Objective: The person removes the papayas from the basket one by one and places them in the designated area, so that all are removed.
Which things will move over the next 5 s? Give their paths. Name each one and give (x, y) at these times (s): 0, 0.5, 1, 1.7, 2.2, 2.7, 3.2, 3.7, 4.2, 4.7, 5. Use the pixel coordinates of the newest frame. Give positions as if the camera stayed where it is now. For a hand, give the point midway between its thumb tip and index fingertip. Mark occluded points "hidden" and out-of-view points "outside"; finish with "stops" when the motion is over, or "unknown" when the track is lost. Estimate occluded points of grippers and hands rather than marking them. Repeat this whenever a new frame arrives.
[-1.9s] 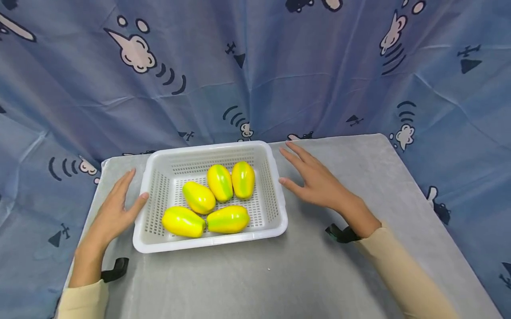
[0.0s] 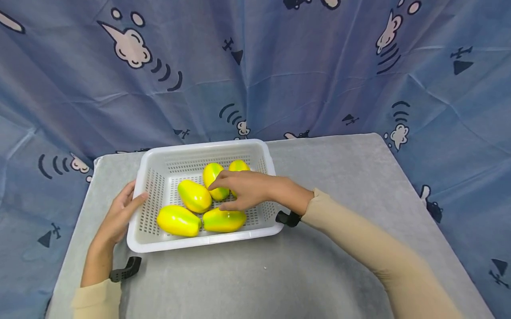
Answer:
yellow-green papaya: (224, 220) (224, 219) (223, 219) (225, 218) (226, 212) (227, 200) (240, 186) (251, 174) (270, 160) (290, 158) (293, 165)
right hand: (223, 200) (222, 216) (223, 221) (224, 218) (227, 212) (229, 199) (242, 184) (255, 169) (279, 154) (298, 151) (302, 156)

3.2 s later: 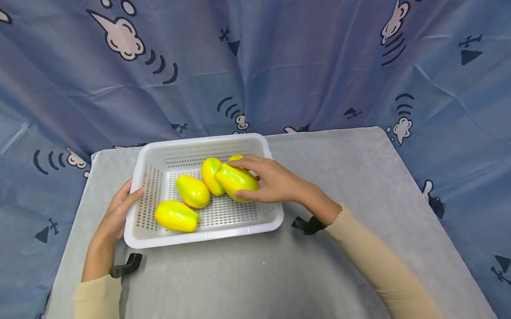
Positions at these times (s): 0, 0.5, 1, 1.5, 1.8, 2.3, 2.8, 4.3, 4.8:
yellow-green papaya: (237, 183) (248, 170) (269, 155) (289, 153) (293, 160) (295, 164) (295, 164) (292, 166) (290, 165)
right hand: (240, 180) (253, 165) (278, 149) (297, 146) (302, 151) (303, 156) (304, 155) (303, 156) (302, 151)

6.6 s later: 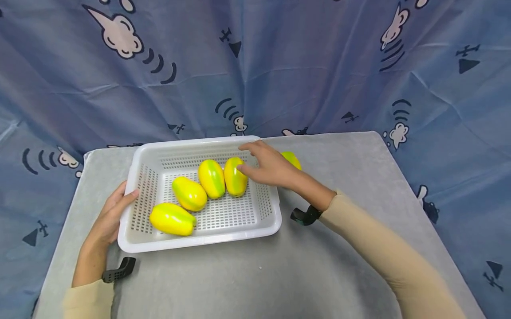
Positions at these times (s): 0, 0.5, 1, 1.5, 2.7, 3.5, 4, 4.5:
yellow-green papaya: (212, 178) (212, 178) (212, 178) (210, 180) (211, 179) (212, 174) (219, 166) (231, 159)
right hand: (248, 158) (232, 158) (216, 165) (209, 175) (210, 173) (214, 167) (223, 159) (238, 151)

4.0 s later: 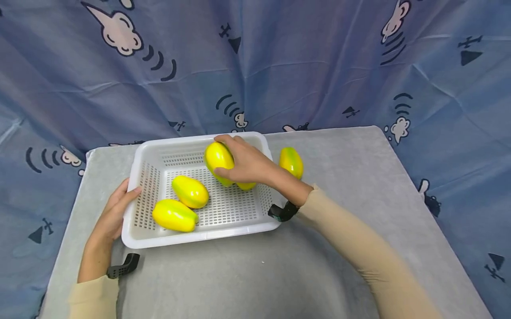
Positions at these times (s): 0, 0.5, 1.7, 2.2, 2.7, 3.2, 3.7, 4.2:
yellow-green papaya: (220, 163) (232, 156) (291, 145) (308, 149) (314, 154) (311, 157) stops
right hand: (224, 156) (238, 147) (301, 136) (319, 139) (324, 144) (321, 148) stops

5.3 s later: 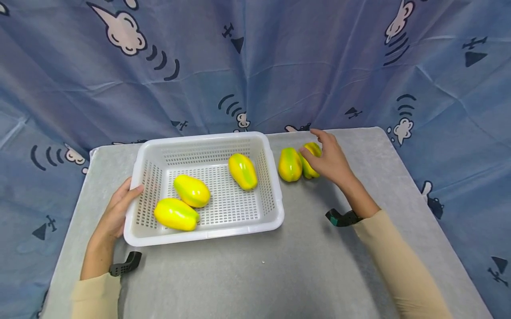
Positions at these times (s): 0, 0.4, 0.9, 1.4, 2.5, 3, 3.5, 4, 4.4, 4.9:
yellow-green papaya: (243, 171) (243, 171) (243, 171) (243, 171) (243, 171) (242, 171) (239, 172) (234, 177) (232, 176) (228, 174)
right hand: (315, 140) (307, 138) (296, 136) (279, 138) (242, 152) (239, 159) (235, 164) (232, 169) stops

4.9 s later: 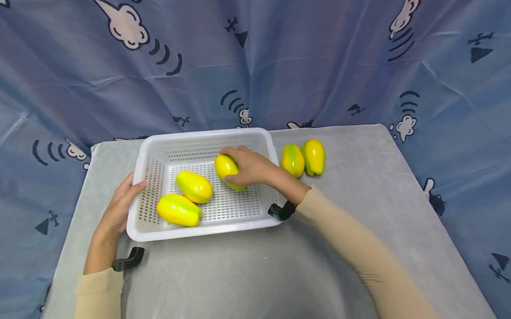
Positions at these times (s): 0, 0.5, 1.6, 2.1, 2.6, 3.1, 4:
yellow-green papaya: (230, 171) (228, 167) (260, 152) (278, 149) (303, 147) (322, 149) (338, 150)
right hand: (231, 166) (232, 160) (265, 145) (286, 140) (311, 139) (334, 140) (348, 142)

